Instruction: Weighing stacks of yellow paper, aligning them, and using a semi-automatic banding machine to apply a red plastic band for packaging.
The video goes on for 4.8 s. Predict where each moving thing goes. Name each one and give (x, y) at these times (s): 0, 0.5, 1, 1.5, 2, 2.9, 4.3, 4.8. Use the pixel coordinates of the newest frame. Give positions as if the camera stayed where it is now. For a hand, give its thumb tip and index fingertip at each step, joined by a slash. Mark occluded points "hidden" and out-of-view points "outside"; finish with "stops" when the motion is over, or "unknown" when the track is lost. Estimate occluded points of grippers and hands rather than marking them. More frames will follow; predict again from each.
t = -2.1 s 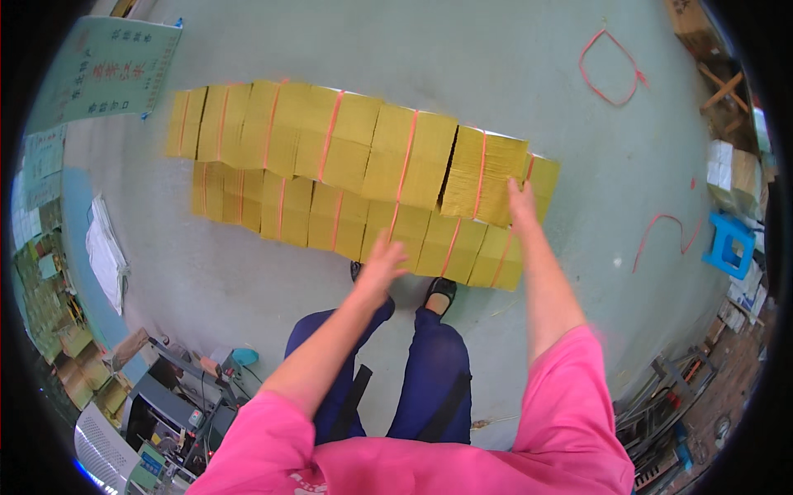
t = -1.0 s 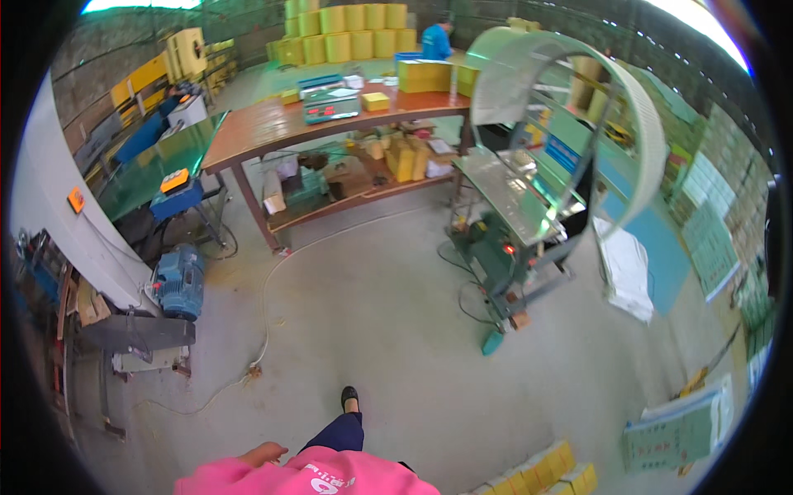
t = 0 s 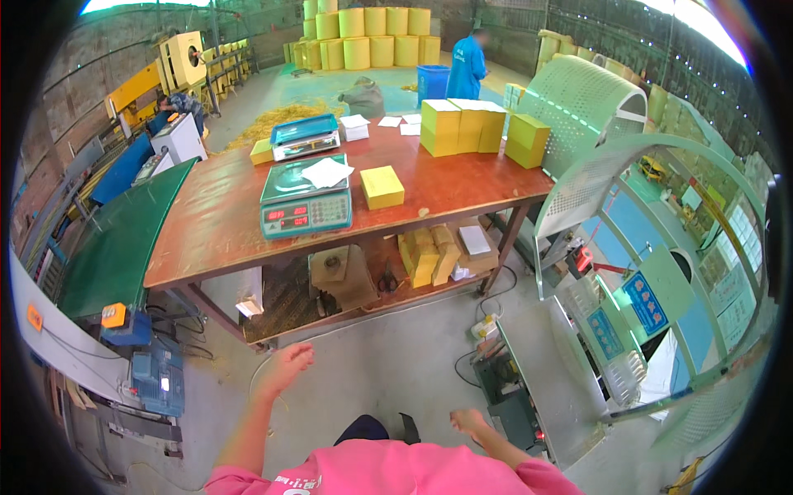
single white paper sheet: hidden (332, 167) (330, 170) (341, 160) (336, 147) (357, 148) (376, 153) (459, 163)
bunch of white paper sheets: (326, 173) (326, 173) (326, 173) (326, 173) (326, 173) (324, 169) (323, 156) (434, 80)
left hand: (308, 355)/(311, 348) (324, 183)/(328, 187) (325, 178)/(327, 183) (327, 171)/(330, 175) (327, 162)/(331, 167) (353, 179)/(341, 167) (301, 170)/(303, 172) (418, 89)/(418, 86)
right hand: (450, 419)/(449, 422) (394, 242)/(388, 244) (345, 180)/(353, 182) (357, 163)/(360, 166) (360, 161)/(360, 167) (374, 164)/(371, 169) (392, 168)/(392, 168) (471, 180)/(472, 180)

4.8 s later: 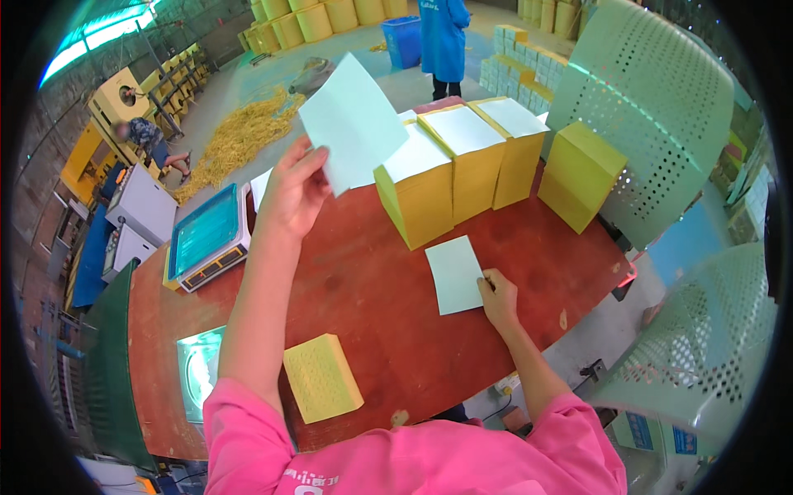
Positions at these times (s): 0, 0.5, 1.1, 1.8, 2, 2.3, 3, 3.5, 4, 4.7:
tall yellow paper stack: (416, 192) (416, 192) (409, 193) (437, 413) (443, 426) (446, 422) outside outside stops
single white paper sheet: (456, 275) (449, 285) (458, 286) (456, 411) (448, 407) (470, 421) outside outside outside outside
bunch of white paper sheets: (352, 124) (322, 290) (330, 295) stops
left hand: (322, 152)/(326, 135) (296, 292)/(297, 289) (401, 136)/(391, 140) (489, 384)/(516, 353) (454, 374)/(480, 332) (421, 354)/(433, 321) outside/(569, 491) outside/(565, 487) outside/(562, 494) outside/(566, 493)
right hand: (481, 280)/(482, 278) (477, 287)/(477, 285) (489, 285)/(486, 283) (462, 421)/(457, 413) (452, 418)/(448, 412) (477, 441)/(475, 434) outside outside stops

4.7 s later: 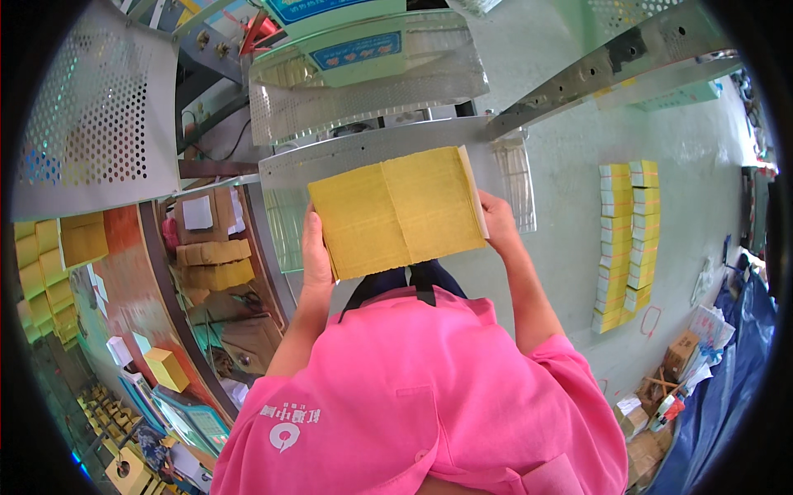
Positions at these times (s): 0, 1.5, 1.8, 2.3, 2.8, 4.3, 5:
tall yellow paper stack: (396, 212) (399, 209) (401, 207) (402, 206) (398, 211) (445, 137) (439, 136)
single white paper sheet: (475, 194) hidden hidden hidden hidden (526, 130) (521, 127)
left hand: (312, 215)/(328, 196) (325, 227)/(336, 212) (326, 226)/(337, 211) (323, 216)/(321, 214) (318, 216)/(330, 213) (371, 165)/(370, 143) (361, 171)/(360, 150)
right hand: (468, 199)/(462, 196) (481, 191)/(468, 189) (485, 188)/(472, 189) (486, 190)/(474, 190) (476, 195)/(463, 193) (540, 142)/(535, 137) (532, 147)/(529, 149)

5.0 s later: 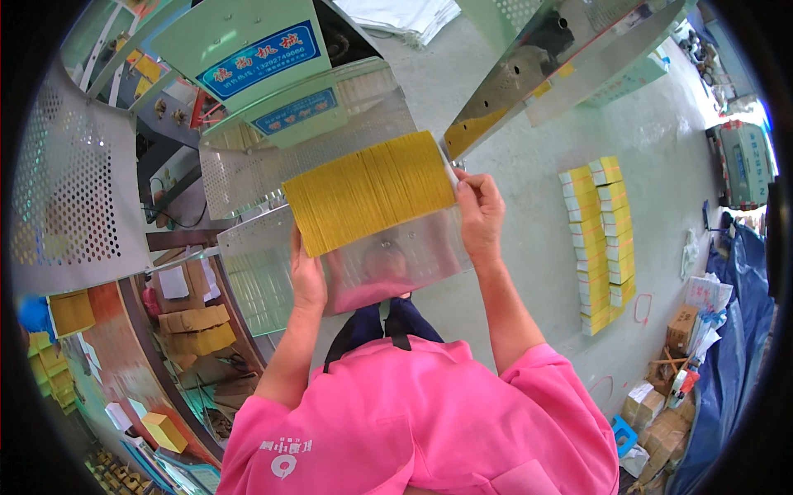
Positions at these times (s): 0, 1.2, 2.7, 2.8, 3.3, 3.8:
tall yellow paper stack: (369, 193) (385, 184) (364, 238) (364, 239) (357, 200) (348, 168)
left hand: (304, 236)/(303, 216) (317, 230)/(310, 201) (282, 237)/(306, 235) (289, 240)/(305, 233) (286, 211)/(299, 188) (293, 179)/(289, 154)
right hand: (462, 185)/(460, 187) (309, 242)/(296, 187) (436, 214)/(425, 213) (436, 216)/(427, 204) (431, 172)/(412, 158) (417, 145)/(404, 142)

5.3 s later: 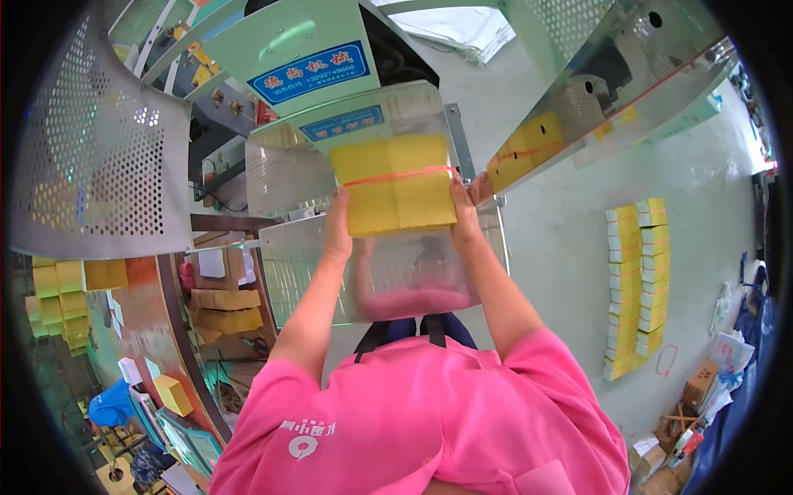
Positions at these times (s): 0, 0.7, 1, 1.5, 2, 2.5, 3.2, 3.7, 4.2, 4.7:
tall yellow paper stack: (395, 184) (356, 256) (361, 257) (360, 263) (358, 266) (368, 268) (373, 223) (384, 227) stops
left hand: (341, 194)/(357, 184) (294, 261)/(315, 253) (303, 262)/(320, 254) (301, 269)/(314, 269) (300, 274)/(304, 262) (305, 280)/(315, 281) (302, 256)/(318, 233) (322, 226)/(333, 209) (321, 229)/(337, 216) (327, 231)/(336, 218)
right hand: (453, 182)/(448, 172) (420, 253)/(418, 238) (423, 258)/(415, 241) (420, 252)/(420, 246) (421, 263)/(418, 259) (434, 250)/(431, 241) (444, 245)/(444, 225) (462, 218)/(449, 201) (461, 214)/(456, 199) (465, 214)/(459, 200)

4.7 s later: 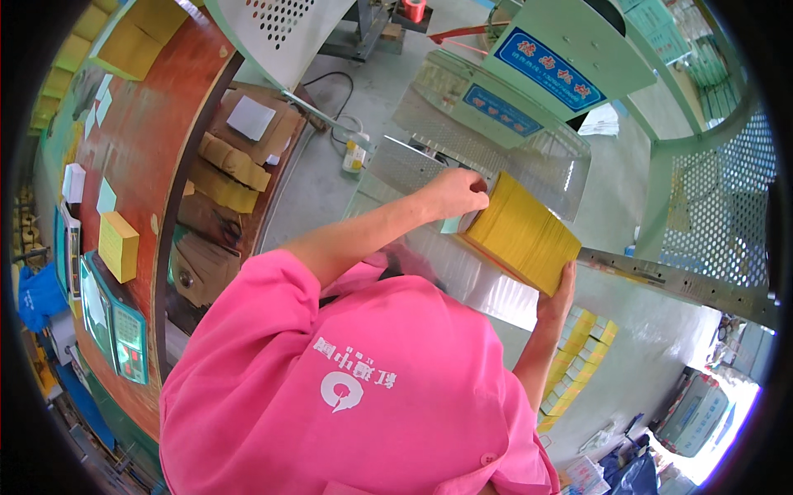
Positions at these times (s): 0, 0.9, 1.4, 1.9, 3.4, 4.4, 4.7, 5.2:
tall yellow paper stack: (518, 234) (518, 229) (520, 228) (518, 226) (508, 349) (536, 461) (540, 464) (521, 456)
left hand: (481, 200)/(483, 191) (485, 186)/(483, 186) (491, 181)/(488, 180) (451, 223)/(454, 207) (526, 325)/(525, 306) (563, 450)/(556, 445) (561, 454)/(558, 447) (525, 447)/(523, 450)
right hand: (573, 264)/(566, 248) (571, 262)/(565, 246) (570, 263)/(563, 246) (573, 262)/(565, 245) (515, 375)/(512, 358) (528, 472)/(529, 464) (535, 472)/(535, 466) (530, 457)/(522, 456)

